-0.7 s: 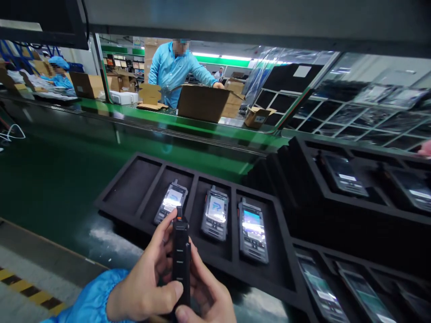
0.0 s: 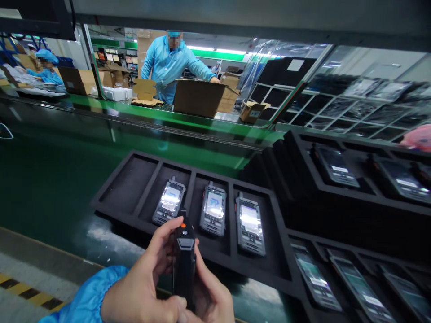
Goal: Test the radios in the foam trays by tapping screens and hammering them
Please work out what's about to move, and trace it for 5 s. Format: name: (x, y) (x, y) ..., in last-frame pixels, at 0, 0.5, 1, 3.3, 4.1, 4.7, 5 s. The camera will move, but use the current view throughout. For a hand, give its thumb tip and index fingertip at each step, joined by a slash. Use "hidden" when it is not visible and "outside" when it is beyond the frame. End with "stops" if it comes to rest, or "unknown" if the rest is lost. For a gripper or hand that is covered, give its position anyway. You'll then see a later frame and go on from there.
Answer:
black handheld radio: (185, 267) (185, 266) (182, 269) (143, 170) stops
black handheld radio: (169, 202) (169, 202) (169, 202) (182, 261) (178, 261) (186, 262) (184, 261)
left hand: (182, 304)/(176, 221) (182, 279)/(172, 208) (187, 288)/(169, 211) (191, 242)/(179, 202) (186, 251)/(165, 206) (191, 276)/(175, 210) (192, 277)/(175, 210)
right hand: (182, 307)/(189, 243) (191, 313)/(186, 239) outside/(175, 238) (196, 280)/(192, 275) unknown

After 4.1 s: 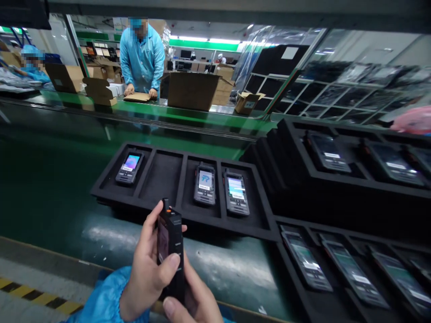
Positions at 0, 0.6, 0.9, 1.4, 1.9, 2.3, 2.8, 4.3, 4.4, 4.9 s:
black handheld radio: (171, 256) (180, 256) (178, 255) (178, 257) (178, 258) (178, 259) (182, 256) (181, 272) (182, 268) (183, 256)
left hand: (177, 246)/(156, 202) (181, 270)/(167, 206) (182, 272)/(167, 206) (173, 289)/(164, 209) (179, 284)/(164, 210) (181, 280)/(167, 210) (186, 279)/(176, 212) (173, 287)/(188, 278) (174, 279)/(168, 231) (181, 264)/(174, 207)

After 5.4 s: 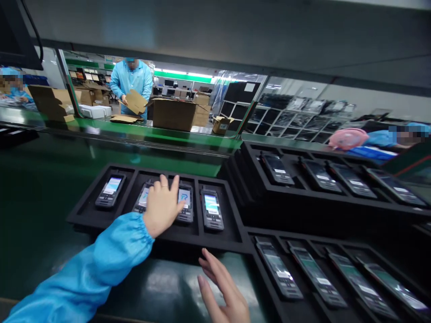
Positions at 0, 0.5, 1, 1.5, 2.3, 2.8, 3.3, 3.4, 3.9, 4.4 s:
black handheld radio: (185, 203) (180, 202) (149, 273) (147, 273) (155, 271) (158, 275) (158, 273) (160, 273) (162, 273) (166, 285)
left hand: (180, 199)/(175, 178) (184, 203)/(177, 179) (156, 263)/(147, 221) (149, 261)/(143, 223) (155, 281)/(146, 223) (158, 299)/(150, 229) (155, 286)/(149, 224) (156, 286)/(149, 225) (156, 285)/(146, 223) (157, 277)/(136, 219)
right hand: (201, 277)/(203, 254) (202, 289)/(199, 271) unknown

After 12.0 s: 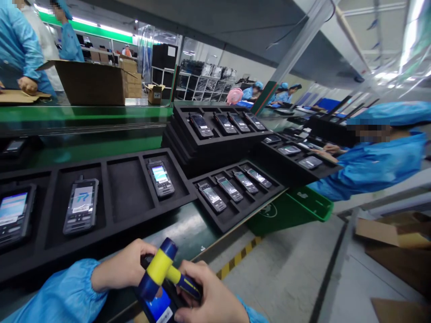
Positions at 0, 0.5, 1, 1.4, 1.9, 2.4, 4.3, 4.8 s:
black handheld radio: (160, 296) (159, 251) (160, 253) (161, 253) (162, 253) (164, 253) hidden hidden
yellow and blue mallet: (171, 274) (192, 246) (186, 245) (186, 244) (184, 244) (184, 246) hidden hidden
black foam tray of four radios: (16, 150) (16, 150) (16, 150) (16, 150) (16, 150) (16, 150) (48, 150) outside
left hand: (164, 295)/(161, 279) (152, 255)/(152, 245) (154, 263)/(164, 255) (152, 260)/(164, 253) (157, 258)/(164, 253) (158, 257)/(162, 258) (29, 166)/(22, 162) outside
right hand: (177, 317)/(183, 296) (184, 238)/(177, 238) (176, 239)/(174, 235) (176, 238)/(173, 236) (175, 240)/(173, 239) (171, 244)/(171, 241) unknown

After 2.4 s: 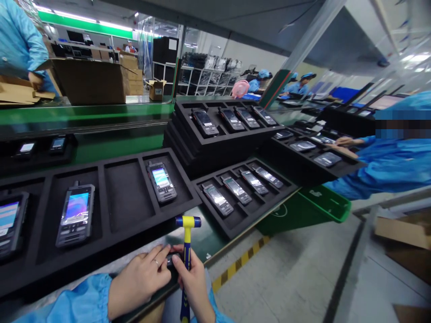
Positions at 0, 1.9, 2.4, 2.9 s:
black handheld radio: (166, 263) hidden hidden (152, 264)
yellow and blue mallet: (187, 255) hidden hidden (189, 243)
black foam tray of four radios: (34, 151) (52, 154) outside outside
left hand: (159, 268)/(164, 269) (29, 169)/(22, 165) outside (129, 306)/(132, 290)

